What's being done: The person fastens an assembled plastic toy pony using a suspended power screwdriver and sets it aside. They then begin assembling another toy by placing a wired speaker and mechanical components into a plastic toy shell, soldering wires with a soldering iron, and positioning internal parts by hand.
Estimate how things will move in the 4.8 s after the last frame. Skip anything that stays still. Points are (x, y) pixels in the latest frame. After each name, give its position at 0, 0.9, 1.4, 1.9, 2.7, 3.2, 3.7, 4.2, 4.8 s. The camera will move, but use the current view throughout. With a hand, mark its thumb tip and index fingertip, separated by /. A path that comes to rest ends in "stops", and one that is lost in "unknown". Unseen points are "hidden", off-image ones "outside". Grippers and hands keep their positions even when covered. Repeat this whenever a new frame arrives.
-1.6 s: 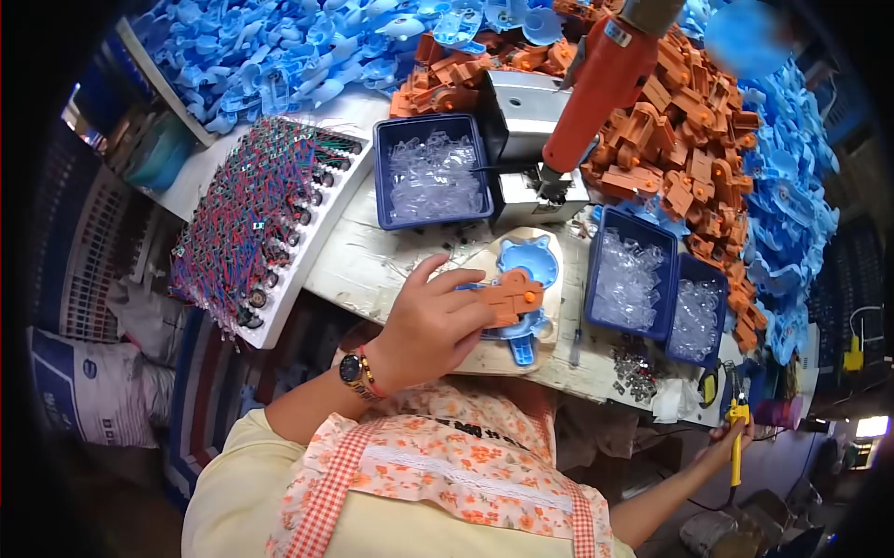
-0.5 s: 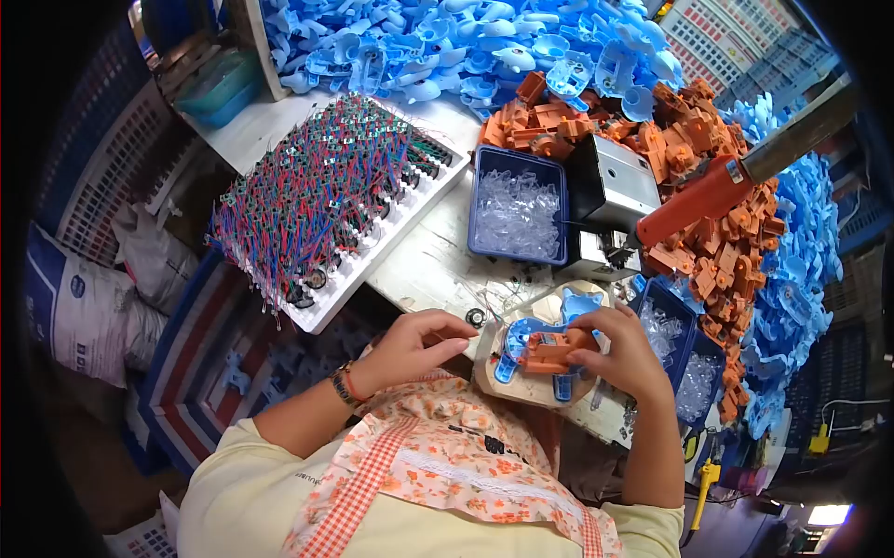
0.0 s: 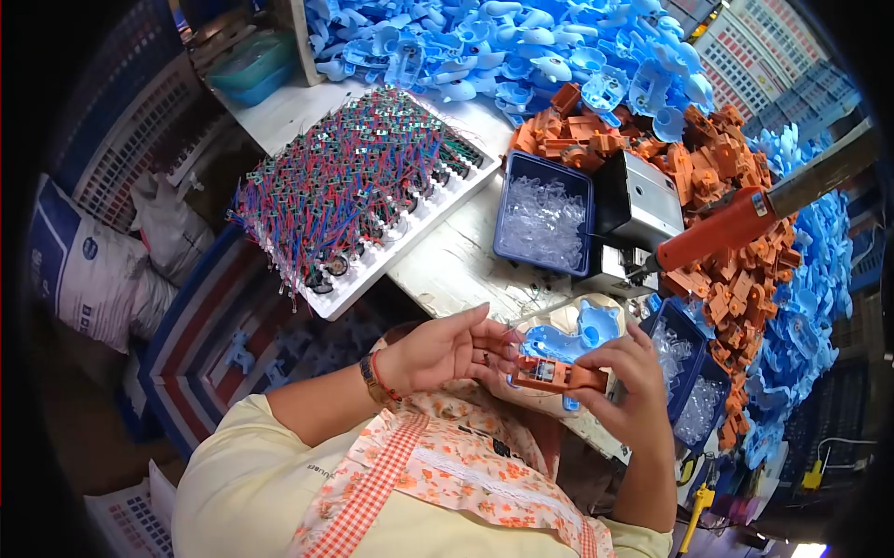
orange plastic gearbox: (559, 375) (540, 393) (547, 390) stops
small black wired speaker: (509, 308) (539, 288) (552, 299) (606, 330) (593, 323) (584, 319) (537, 298) (537, 297) (546, 304)
left hand: (482, 308)/(518, 335) (534, 347)/(555, 302) (543, 344)/(566, 317) (539, 343)/(557, 314) (556, 373)/(565, 366) (563, 362)/(564, 364) (559, 341)/(563, 343) (563, 346)/(569, 345) (561, 337)/(575, 344)
right hand: (572, 393)/(584, 367) (559, 412)/(573, 389) (587, 367)/(595, 339) (592, 341)/(597, 313) (616, 376)/(607, 359) (591, 315)/(580, 301) (655, 286)/(651, 274) (597, 343)/(602, 315) (601, 347)/(612, 343)

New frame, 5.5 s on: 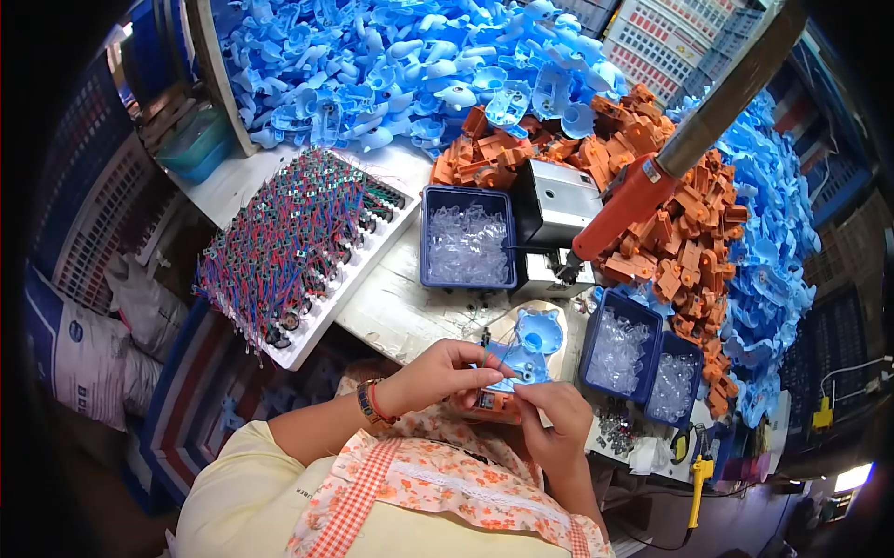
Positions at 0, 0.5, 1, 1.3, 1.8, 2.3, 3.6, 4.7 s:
small black wired speaker: (485, 339) (468, 337) (453, 321) (437, 319) (434, 315) (446, 314) (465, 312) (462, 310)
left hand: (496, 376)/(506, 378) (490, 389)/(502, 384) (482, 361)/(491, 355) (469, 346)/(473, 338) (467, 347)/(473, 341) (472, 348)/(479, 344) (487, 347)/(492, 341) (486, 345)/(490, 338)
right hand: (521, 400)/(521, 389) (538, 390)/(535, 376) (521, 362)/(522, 357) (508, 361)/(508, 354) (507, 365)/(503, 357) (512, 367)/(506, 358) (512, 366)/(506, 357) (517, 361)/(508, 353)

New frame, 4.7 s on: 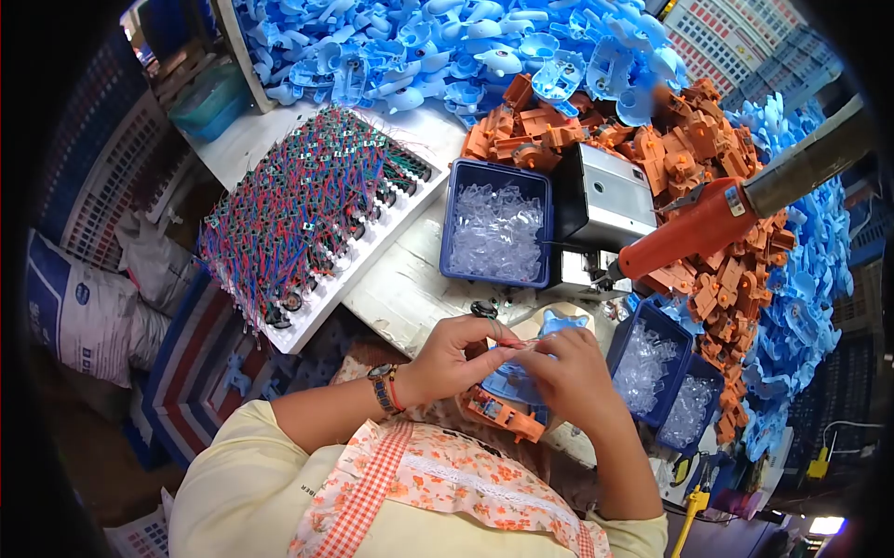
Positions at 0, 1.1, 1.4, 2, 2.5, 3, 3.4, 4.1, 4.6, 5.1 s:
orange plastic gearbox: (503, 413) (526, 377) (523, 377) (530, 375) (534, 373) (543, 386) (538, 381) (545, 380) (545, 379) (517, 377)
small black wired speaker: (483, 310) (496, 272) (495, 273) (511, 298) (517, 298) (565, 368) (572, 365) (582, 348) (560, 347) (558, 348)
left hand: (505, 355)/(511, 347) (525, 322)/(535, 280) (528, 332)/(531, 280) (527, 386)/(549, 293) (530, 391)/(552, 294) (535, 383)/(556, 365) (523, 375)/(532, 363) (512, 395)/(531, 383) (520, 400)/(538, 386) (476, 353)/(517, 329)
right hand: (536, 374)/(528, 364) (542, 400)/(529, 381) (542, 397)/(525, 379) (552, 402)/(568, 374) (564, 377)/(581, 359) (537, 404)/(547, 395) (534, 418)/(563, 383) (589, 354)/(587, 333) (566, 352)/(568, 339) (566, 366)/(565, 347)

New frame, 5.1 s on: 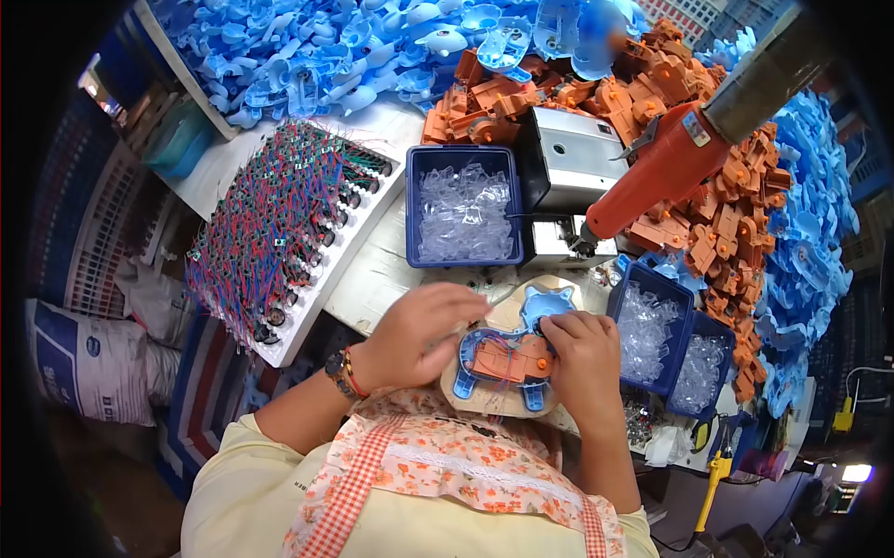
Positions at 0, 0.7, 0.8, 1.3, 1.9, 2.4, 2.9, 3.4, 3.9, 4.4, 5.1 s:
orange plastic gearbox: (511, 360) (511, 360) (511, 360) (511, 360) (511, 360) (511, 360) (504, 364) (487, 369) (483, 367) (480, 366) (492, 363)
left hand: (450, 342)/(488, 312) (462, 332)/(475, 314) (462, 332)/(470, 312) (456, 344)/(466, 329) (458, 338)/(463, 334) (472, 357)/(483, 336) (468, 341)/(475, 323) (455, 349)/(463, 337) (457, 357)/(460, 344) (463, 361)/(443, 346) (469, 357)/(437, 341)
right hand: (553, 342)/(549, 323) (502, 348)/(511, 316) (473, 360)/(484, 313) (484, 348)/(481, 314) (495, 349)/(486, 323) (491, 353)/(495, 316) (511, 371)/(521, 358) (487, 357)/(478, 345) (478, 367)/(476, 352) (466, 384)/(474, 357) (488, 375)/(496, 349)

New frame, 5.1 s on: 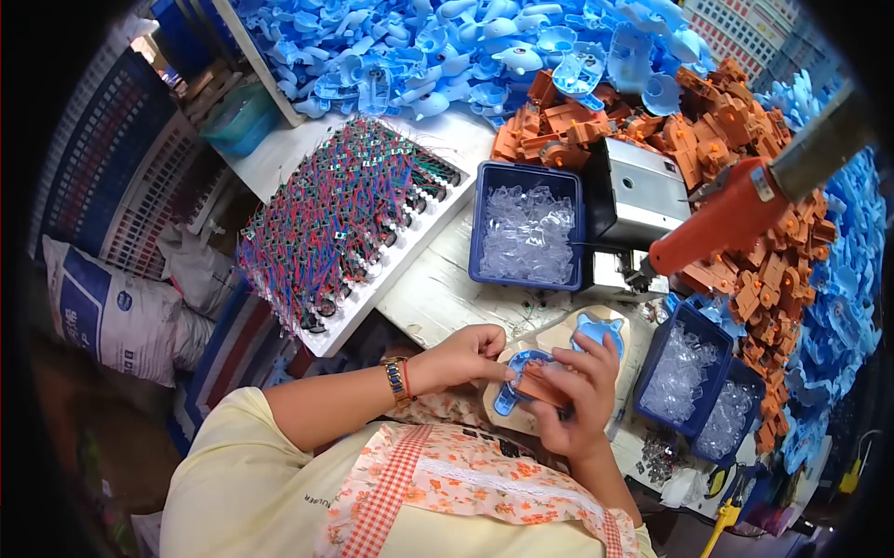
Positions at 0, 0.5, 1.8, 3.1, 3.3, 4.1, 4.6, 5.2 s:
orange plastic gearbox: (542, 385) (550, 395) (561, 411) (561, 411) (588, 408) (591, 412) (597, 396) (597, 391)
left hand: (516, 375)/(486, 356) (535, 378)/(543, 366) (550, 370)/(555, 366) (544, 390)/(554, 382) (541, 411)/(565, 394) (544, 401)/(562, 396) (547, 410)/(572, 400) (545, 415)/(565, 412)
right hand: (534, 396)/(547, 372) (567, 401)/(572, 379) (563, 381)/(571, 382) (565, 393)/(569, 381) (565, 424)/(576, 406) (606, 418)/(615, 419) (602, 425)/(606, 424) (605, 408)/(610, 402)

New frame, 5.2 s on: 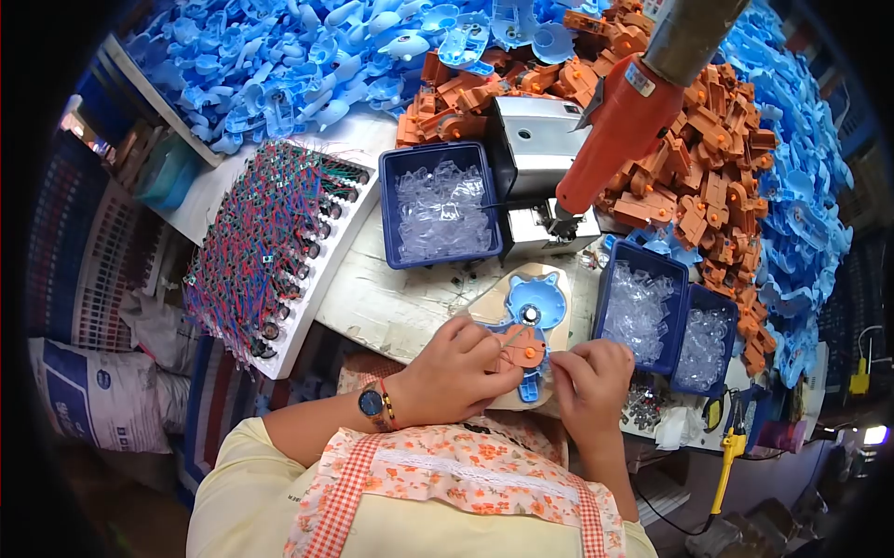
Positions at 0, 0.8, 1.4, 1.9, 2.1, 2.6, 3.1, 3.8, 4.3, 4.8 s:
orange plastic gearbox: (520, 347) (510, 351) (511, 345) (524, 357) (521, 362) (521, 359) (498, 353) (496, 340) stops
left hand: (495, 386)/(513, 378) (491, 388)/(523, 374) (482, 385)/(512, 374) (475, 378)/(507, 368) stops
right hand: (557, 365)/(559, 358) (557, 366)/(559, 359) (533, 389)/(545, 362) (717, 335)/(721, 328) (745, 327)/(746, 321) (721, 331)/(724, 318) (721, 321)/(724, 312) (552, 382)/(558, 352) (548, 379)/(554, 347) (547, 380)/(552, 366)

